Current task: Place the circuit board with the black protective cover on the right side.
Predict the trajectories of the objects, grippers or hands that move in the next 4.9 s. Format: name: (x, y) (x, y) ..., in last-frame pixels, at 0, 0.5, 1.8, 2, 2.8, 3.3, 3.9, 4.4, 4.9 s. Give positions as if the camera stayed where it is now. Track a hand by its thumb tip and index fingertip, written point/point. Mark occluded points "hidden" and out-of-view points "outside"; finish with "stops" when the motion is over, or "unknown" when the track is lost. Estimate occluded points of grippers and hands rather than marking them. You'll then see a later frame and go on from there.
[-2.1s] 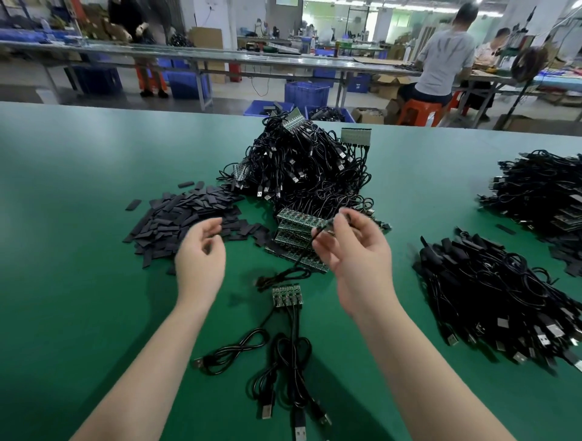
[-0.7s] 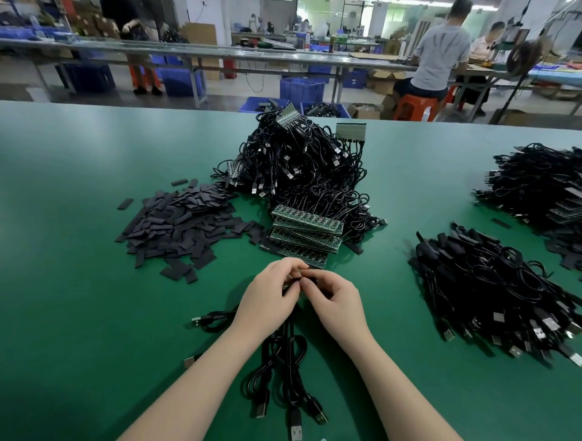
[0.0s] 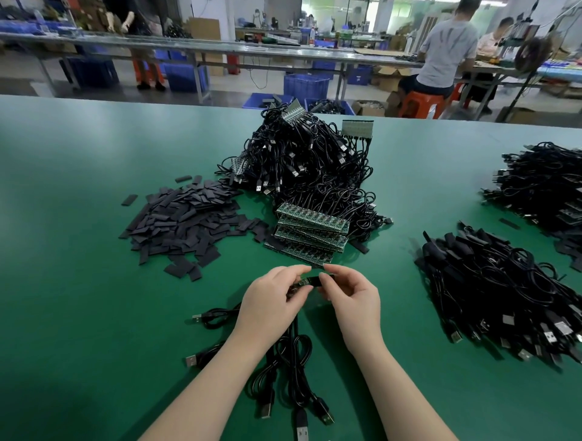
black USB cable with small circuit board: (229, 314) (230, 314) (286, 290) stops
left hand: (309, 285)/(309, 266) (320, 298)/(321, 294) (311, 290)/(313, 284) (313, 289)/(314, 274) (311, 287)/(319, 282) (313, 288)/(317, 266) (314, 287)/(318, 269) (312, 286)/(318, 267) (312, 287)/(316, 271)
right hand: (321, 277)/(322, 268) (325, 269)/(323, 264) (309, 284)/(310, 280) (308, 286)/(311, 272) (318, 281)/(317, 272) (314, 282)/(318, 266) (314, 283)/(317, 273) (309, 286)/(314, 270) (311, 286)/(313, 279)

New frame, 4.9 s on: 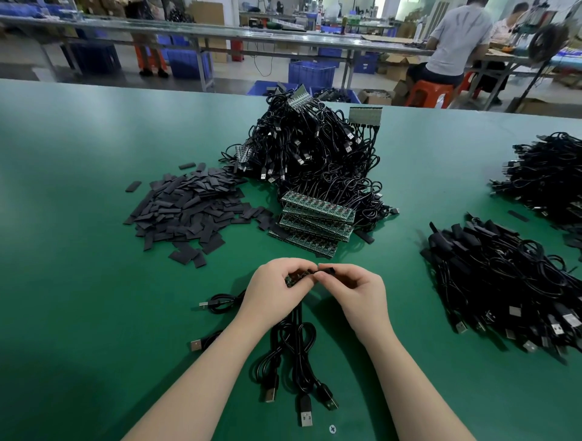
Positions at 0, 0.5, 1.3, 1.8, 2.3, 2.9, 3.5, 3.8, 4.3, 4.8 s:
black USB cable with small circuit board: (293, 279) (294, 280) (225, 300) (295, 277) stops
flat black protective sleeve: (326, 271) (338, 264) (338, 261) (336, 265) stops
left hand: (317, 275)/(321, 260) (316, 280)/(318, 272) (307, 270)/(308, 260) (316, 276)/(321, 261) stops
right hand: (316, 275)/(318, 268) (332, 265)/(333, 261) (329, 263)/(332, 258) (328, 264)/(331, 259) (326, 269)/(329, 262) (330, 266)/(332, 263) (325, 269)/(329, 266) (325, 269)/(329, 265) (321, 271)/(325, 267) (324, 267)/(324, 265)

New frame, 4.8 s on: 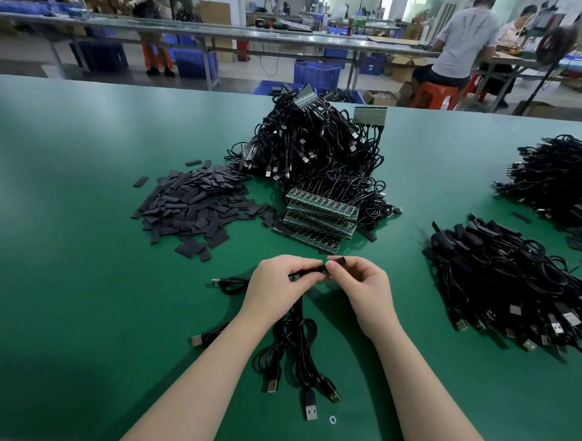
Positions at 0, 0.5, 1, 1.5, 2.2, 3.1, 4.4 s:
black USB cable with small circuit board: (296, 275) (296, 277) (296, 278) (295, 278) (295, 278) (314, 272) (303, 280)
left hand: (321, 274)/(323, 260) (319, 273)/(322, 263) (322, 273)/(323, 262) (321, 275)/(322, 262) (321, 277)/(319, 247) (317, 276)/(315, 273) (312, 268)/(315, 269)

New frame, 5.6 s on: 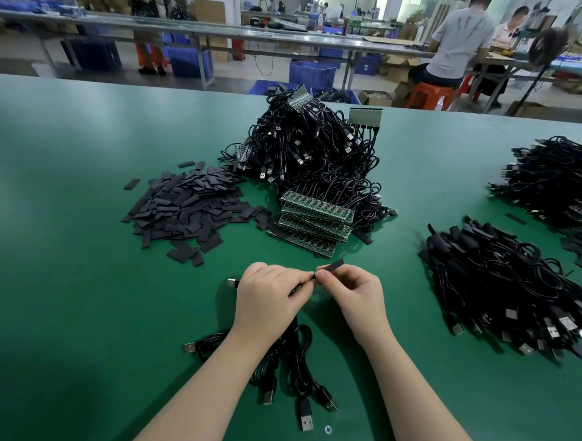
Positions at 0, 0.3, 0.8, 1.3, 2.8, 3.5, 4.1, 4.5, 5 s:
black USB cable with small circuit board: (298, 286) (298, 287) (302, 282) (293, 289) (290, 285) (289, 282) (303, 278) (315, 277) (342, 265)
flat black protective sleeve: (331, 266) (330, 268) (332, 266) (329, 267) (318, 269) (317, 262) (347, 250) (358, 245) (402, 235)
left hand: (311, 275)/(309, 279) (310, 275)/(309, 278) (312, 274)/(313, 271) (308, 276)/(309, 279) (310, 277)/(308, 272) (306, 276)/(305, 268) (314, 278)/(307, 262) (311, 281)/(312, 275) (306, 267)/(305, 249)
right hand: (315, 272)/(317, 276) (311, 274)/(313, 273) (314, 270)/(315, 272) (312, 273)/(315, 282) (328, 263)/(328, 253) (318, 269)/(330, 243) (330, 261)/(328, 268) (339, 258)/(335, 259) (349, 249)/(344, 254)

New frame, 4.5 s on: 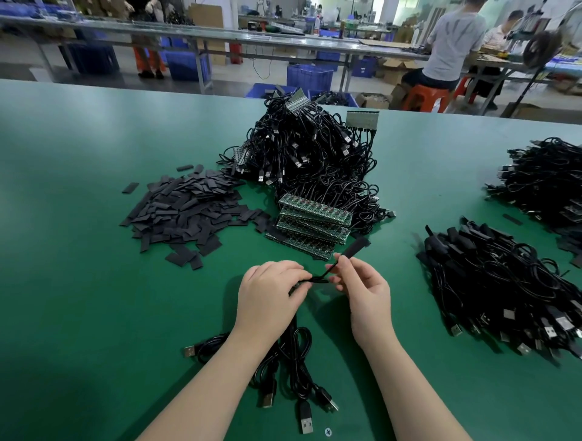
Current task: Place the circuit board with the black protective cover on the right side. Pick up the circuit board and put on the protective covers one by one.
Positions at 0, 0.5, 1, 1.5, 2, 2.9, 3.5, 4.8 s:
black USB cable with small circuit board: (314, 279) (340, 267) (476, 247) hidden hidden hidden hidden hidden
flat black protective sleeve: (356, 246) (398, 237) hidden hidden hidden hidden hidden hidden
green circuit board panel with attached USB cables: (289, 341) (289, 341) (289, 341) (289, 341) (289, 341) (297, 315) (295, 319) (297, 321)
black USB cable with small circuit board: hidden hidden hidden hidden hidden (309, 330) (309, 335) (364, 302)
left hand: (309, 283)/(311, 277) (305, 269)/(303, 251) (300, 273)/(304, 260) (288, 263)/(298, 253) (261, 266)/(277, 247) (308, 274)/(301, 248) (306, 271)/(296, 247) (308, 274)/(301, 243)
right hand: (337, 260)/(333, 261) (347, 251)/(341, 256) (479, 234)/(489, 247) (432, 251)/(453, 254) (290, 282)/(304, 271) (310, 266)/(313, 260) (307, 266)/(308, 267) (402, 228)/(403, 229)

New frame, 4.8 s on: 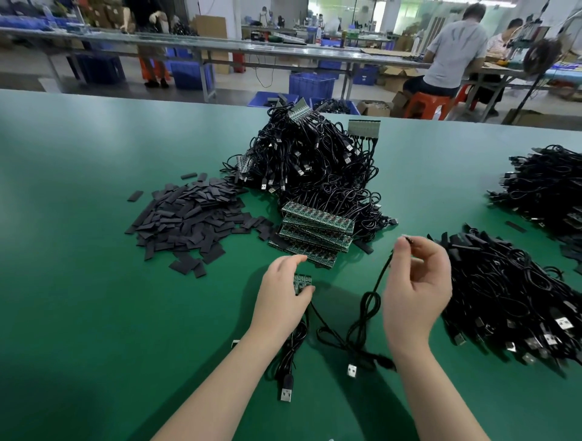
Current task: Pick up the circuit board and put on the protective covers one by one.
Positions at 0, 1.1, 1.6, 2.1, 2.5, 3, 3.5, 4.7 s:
black USB cable with small circuit board: (367, 311) (260, 289) (256, 284) (262, 286) (256, 284) stops
flat black protective sleeve: hidden hidden hidden (262, 231) (319, 276) (315, 280) (322, 276) (334, 273)
left hand: (311, 282)/(304, 251) (229, 247)/(233, 231) (199, 246)/(206, 234) (257, 232)/(259, 222) (310, 279)/(329, 262) (314, 282)/(327, 258) (323, 283)/(330, 264) (325, 282)/(329, 263)
right hand: (404, 237)/(406, 239) (315, 282)/(318, 286) (320, 273)/(323, 276) (317, 281)/(322, 284) (322, 282)/(324, 276) (322, 281)/(323, 280) (331, 275)/(332, 275) (325, 280)/(328, 266)

